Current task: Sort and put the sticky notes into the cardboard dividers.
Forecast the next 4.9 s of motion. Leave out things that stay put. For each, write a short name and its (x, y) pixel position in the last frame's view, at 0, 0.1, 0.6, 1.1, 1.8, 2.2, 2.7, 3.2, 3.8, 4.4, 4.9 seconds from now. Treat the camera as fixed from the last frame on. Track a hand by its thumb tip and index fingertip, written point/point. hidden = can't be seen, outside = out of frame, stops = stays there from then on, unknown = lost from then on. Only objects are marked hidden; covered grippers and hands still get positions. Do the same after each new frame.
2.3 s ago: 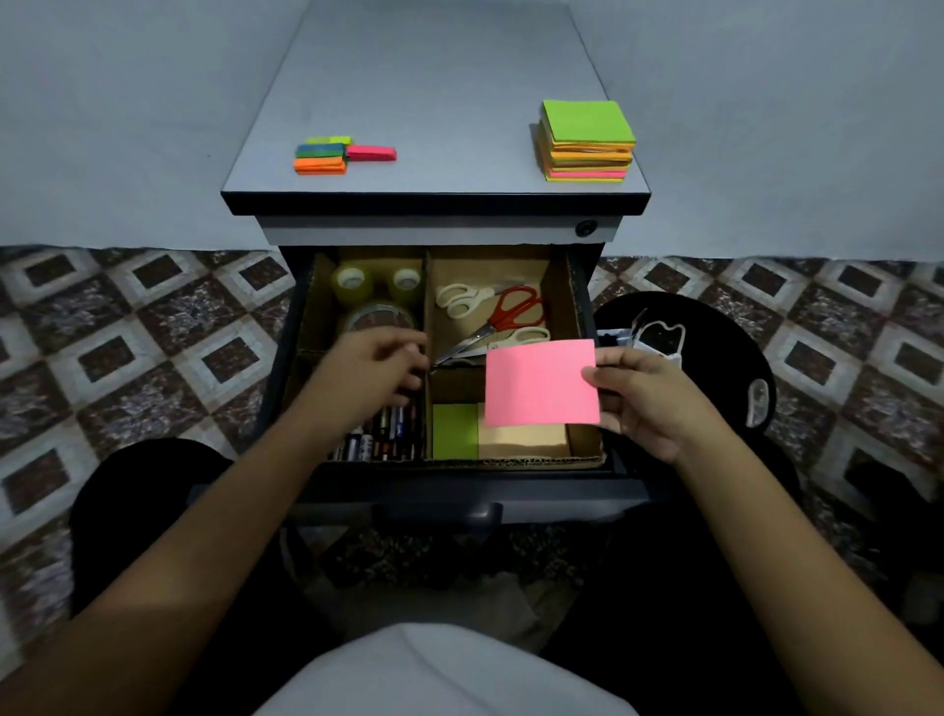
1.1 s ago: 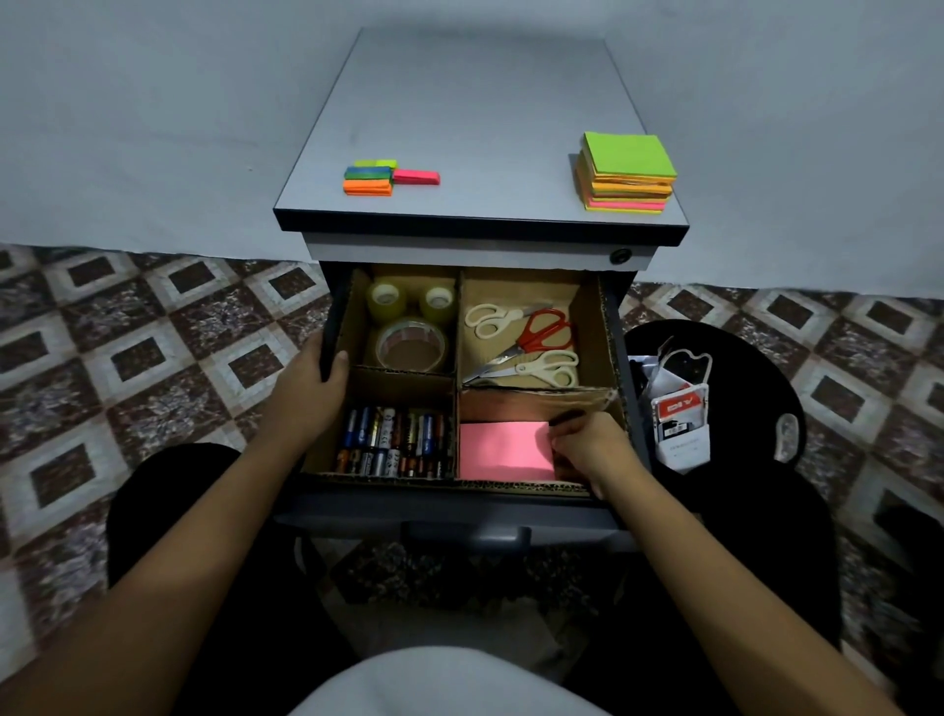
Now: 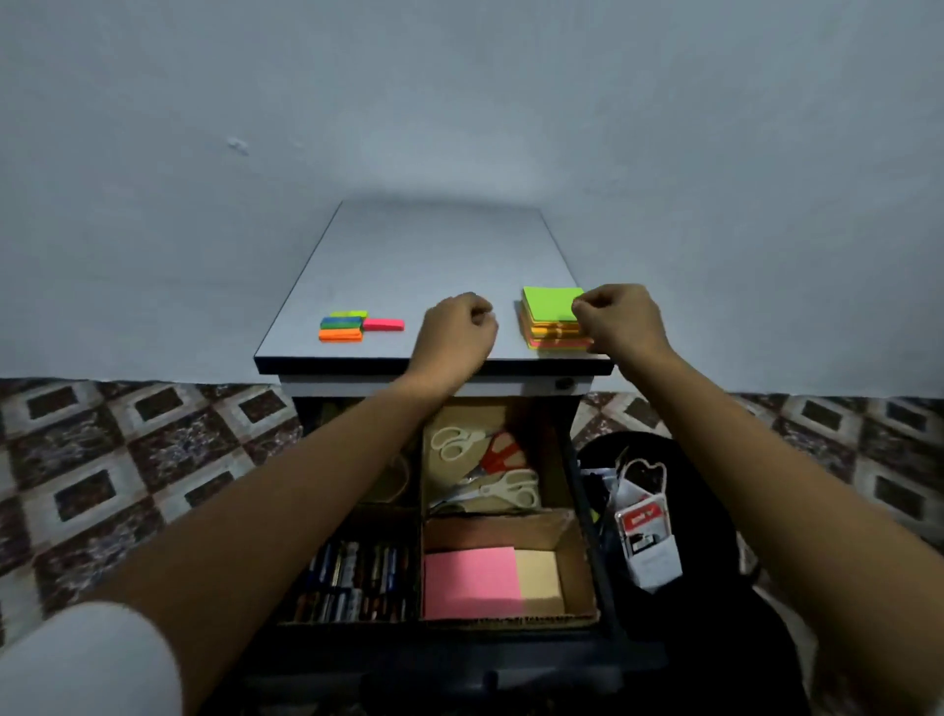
green sticky note pad: (552, 303) (552, 303) (558, 303) (559, 294) (543, 298) (480, 480) (480, 573) (460, 579) (458, 596) stops
orange sticky note pad: hidden hidden hidden hidden (503, 307) (429, 476) (381, 515) (377, 518) (478, 533) (547, 490) (537, 495)
white note pad: hidden hidden hidden hidden hidden (456, 443) (371, 485) (367, 489) (432, 515) (522, 569) (527, 580)
left hand: (486, 313)/(493, 311) (502, 304)/(512, 318) (521, 314)/(523, 313) (525, 307)/(528, 305) (509, 309)/(507, 307) (427, 474)/(438, 468) (352, 517)/(355, 509) (348, 519)/(354, 507) (448, 526)/(446, 522) (495, 564)/(492, 566) (487, 577)/(493, 579)
right hand: (576, 304)/(566, 309) (590, 290)/(584, 298) (581, 312)/(588, 316) (581, 306)/(591, 304) (566, 301)/(579, 307) (510, 478)/(515, 480) (515, 586)/(515, 573) (489, 574)/(494, 577) (502, 526)/(496, 540) (570, 480)/(567, 489) (558, 485)/(552, 491)

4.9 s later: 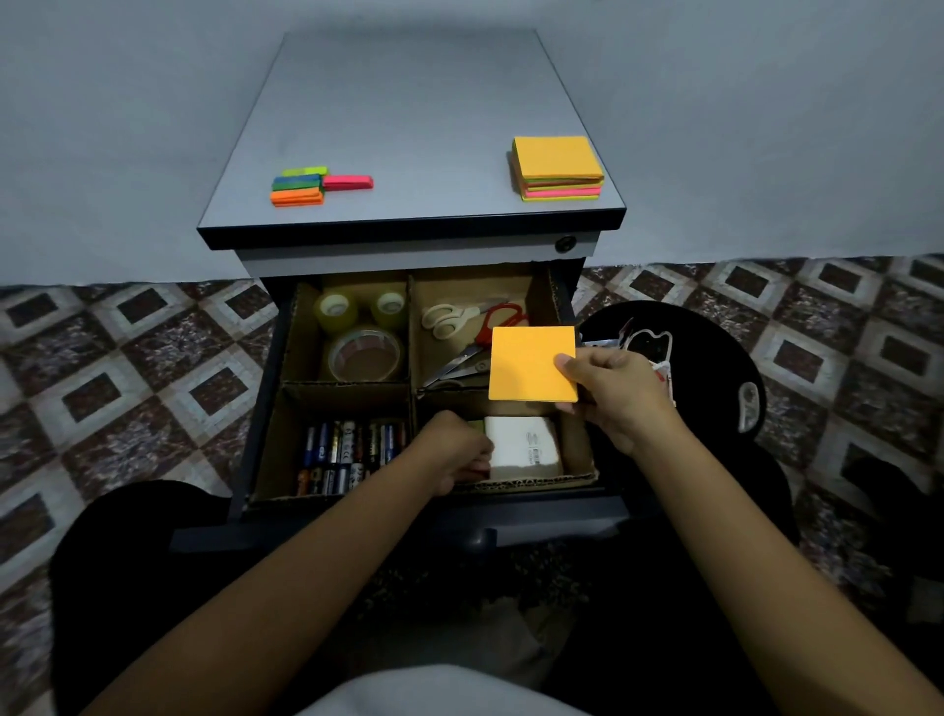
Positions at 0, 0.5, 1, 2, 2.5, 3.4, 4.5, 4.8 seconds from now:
orange sticky note pad: (533, 363) (525, 374) (491, 418) (459, 453) stops
left hand: (485, 448)/(491, 450) (489, 448)/(496, 448) (314, 357)/(321, 339) (283, 374)/(263, 348) (284, 373)/(264, 348) (393, 277)/(395, 253) (512, 164)/(517, 159) (510, 160)/(514, 154)
right hand: (556, 353)/(550, 360) (548, 363)/(544, 371) (518, 415)/(514, 411) (499, 443)/(496, 444) (479, 473)/(490, 449) (521, 311)/(531, 319) (585, 158)/(598, 154) (587, 144)/(605, 142)

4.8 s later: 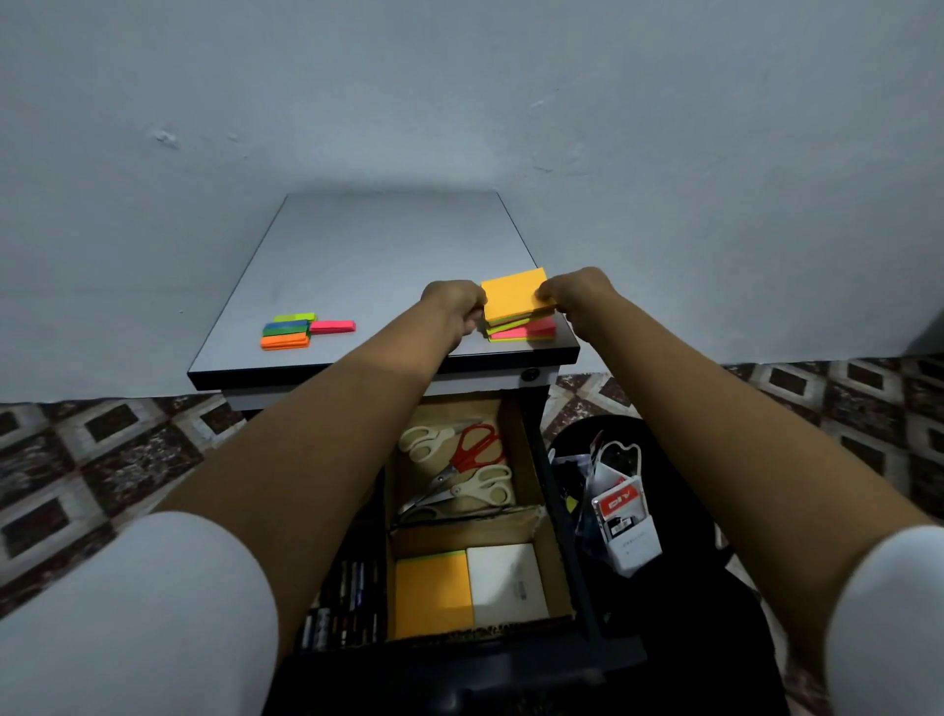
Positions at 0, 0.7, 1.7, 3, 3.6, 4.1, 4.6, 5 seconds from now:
light orange sticky note pad: (516, 294) (491, 280) (423, 558) (427, 595) (427, 623) stops
green sticky note pad: hidden hidden (364, 555) (359, 538) (440, 546) (469, 543) (500, 497) (496, 501)
yellow sticky note pad: hidden hidden hidden hidden (377, 570) (397, 576) (477, 578) (494, 590)
green sticky note pad: hidden hidden hidden hidden hidden (418, 551) (454, 494) (450, 499)
left hand: (477, 308)/(479, 305) (460, 281)/(463, 287) (355, 546)/(370, 541) (326, 540)/(337, 532) (391, 546)/(406, 544) (404, 549)/(417, 550) (459, 562)/(466, 561) (454, 581)/(464, 582)
right hand: (542, 295)/(556, 296) (516, 285)/(526, 290) (456, 546)/(455, 545) (470, 583)/(475, 593) (464, 544)/(464, 546) (485, 540)/(481, 541) (516, 498)/(514, 498) (514, 501)/(512, 503)

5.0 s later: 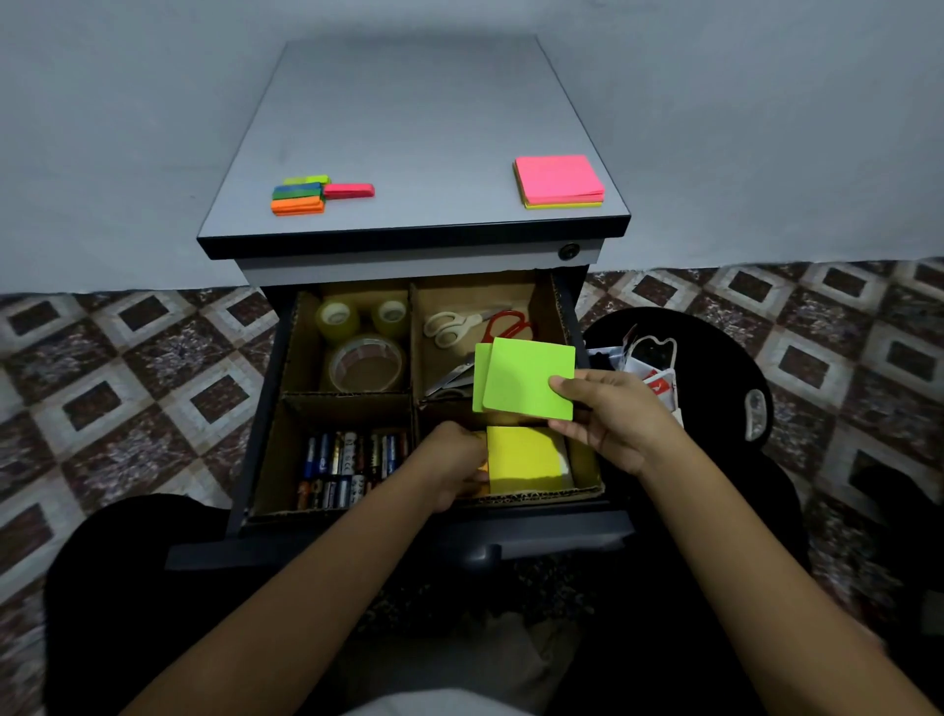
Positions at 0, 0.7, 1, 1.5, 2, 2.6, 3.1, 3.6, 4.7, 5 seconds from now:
green sticky note pad: (529, 378) (519, 395) (477, 418) (441, 424) (467, 417) (444, 463) (446, 465) (457, 482) stops
green sticky note pad: (481, 376) (461, 395) (414, 422) (372, 416) (344, 423) (306, 419) (305, 420) (315, 418) (524, 454) (523, 462)
neon pink sticky note pad: hidden hidden hidden (394, 420) (394, 420) (369, 412) (368, 412) (382, 413) (531, 389) (529, 390)
left hand: (482, 455)/(493, 455) (466, 418)/(493, 417) (449, 407)/(466, 399) (419, 407)/(442, 404) (388, 405)/(404, 400) (353, 402)/(366, 396) (354, 404)/(368, 396) (365, 403)/(380, 395) (497, 443)/(498, 437) (487, 457)/(495, 454)
right hand: (547, 380)/(546, 381) (540, 392)/(532, 387) (506, 404)/(521, 404) (488, 415)/(488, 416) (514, 410)/(520, 412) (490, 458)/(498, 458) (498, 458)/(501, 463) (495, 429)/(485, 442) (559, 377)/(558, 385) (558, 375)/(556, 383)

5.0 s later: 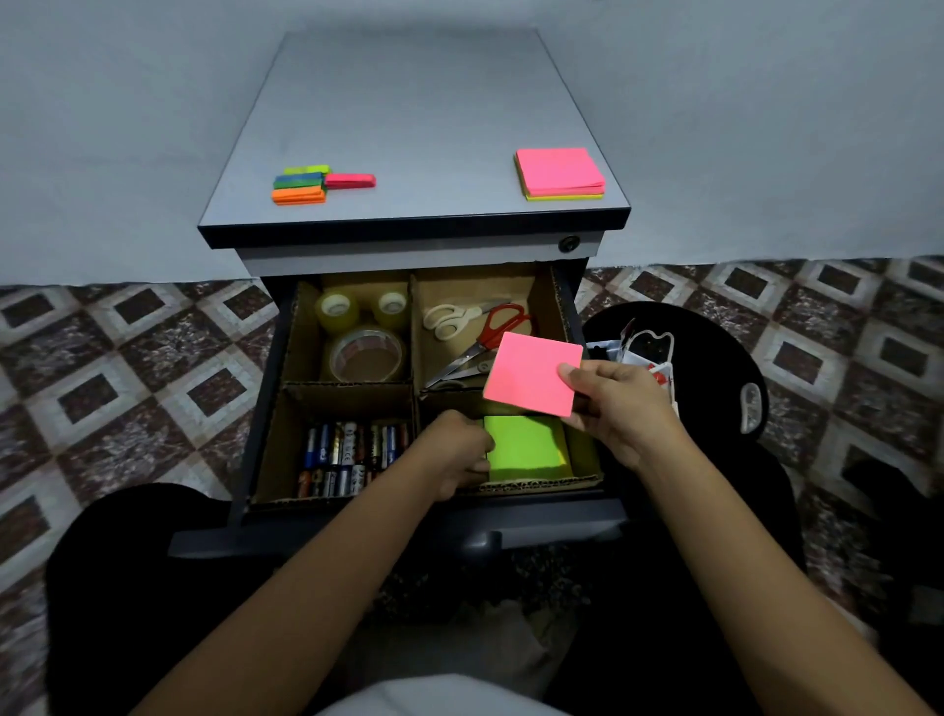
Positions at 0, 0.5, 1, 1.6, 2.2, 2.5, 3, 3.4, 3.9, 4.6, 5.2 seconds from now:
green sticky note pad: (525, 447) (498, 430) (498, 430) (498, 430) (498, 430) (498, 430) hidden hidden hidden hidden hidden
neon pink sticky note pad: (533, 375) (521, 390) (477, 421) (464, 450) (452, 453) (471, 446) stops
yellow sticky note pad: hidden (478, 386) (436, 408) (384, 408) (387, 409) (445, 409) (532, 437) (533, 447) (534, 447) (532, 456) (532, 456)
left hand: (487, 447)/(495, 445) (484, 413)/(501, 416) (439, 410)/(451, 409) (348, 404)/(356, 401) (353, 405)/(361, 400) (413, 405)/(423, 402) (513, 435)/(515, 430) (503, 446)/(509, 447) (499, 446)/(503, 441) (489, 320)/(501, 315) (502, 169)/(511, 150)
right hand: (558, 366)/(556, 374) (547, 378)/(534, 378) (511, 407)/(518, 414) (503, 442)/(507, 449) (492, 448)/(498, 453) (532, 389)/(522, 389) (576, 391)/(583, 356) (575, 392)/(581, 360) (576, 392)/(581, 358) (582, 334)/(583, 307) (601, 154)/(606, 152)

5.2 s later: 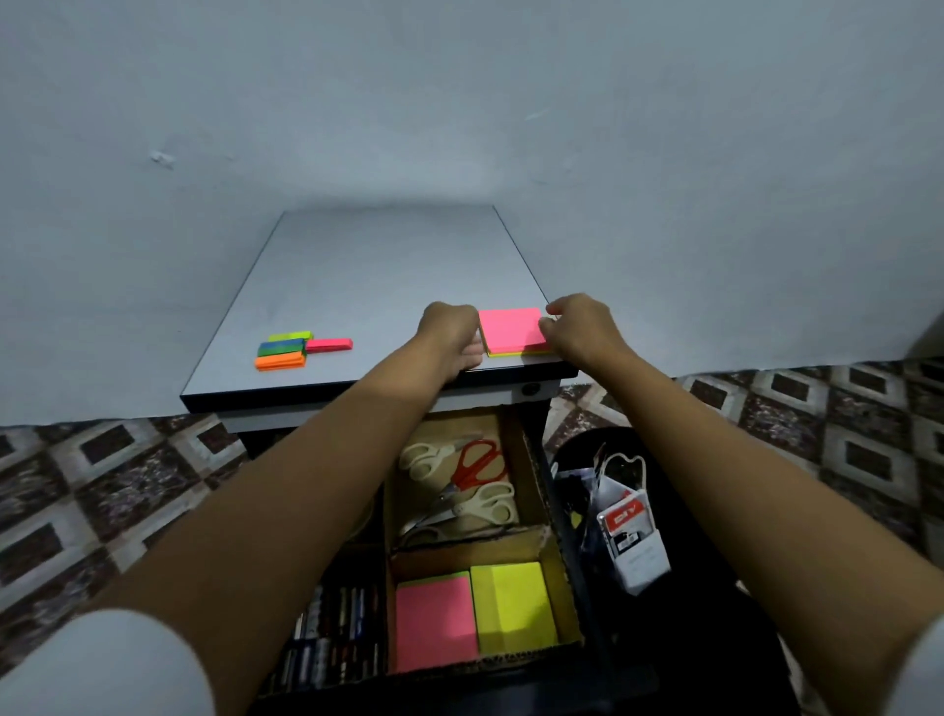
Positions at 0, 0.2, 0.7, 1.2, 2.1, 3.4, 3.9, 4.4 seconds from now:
neon pink sticky note pad: (512, 328) (514, 328) (504, 334) (471, 436) (455, 605) (434, 654) stops
neon pink sticky note pad: hidden hidden hidden (428, 461) (359, 557) (441, 576) (493, 550) (537, 516)
orange sticky note pad: hidden hidden hidden (417, 434) (308, 574) (391, 572) (445, 569) (489, 529)
yellow sticky note pad: hidden hidden hidden hidden hidden (385, 601) (424, 582) (509, 602)
left hand: (464, 334)/(470, 323) (467, 327)/(479, 328) (470, 336)/(479, 331) (434, 439)/(437, 440) (327, 566)/(328, 563) (404, 568)/(408, 565) (421, 564)/(433, 569) (471, 592)/(476, 594)
right hand: (549, 318)/(554, 314) (549, 327)/(553, 336) (529, 346)/(530, 340) (498, 436)/(504, 444) (489, 604)/(488, 605) (452, 568)/(449, 567) (503, 542)/(501, 540) (547, 510)/(548, 512)

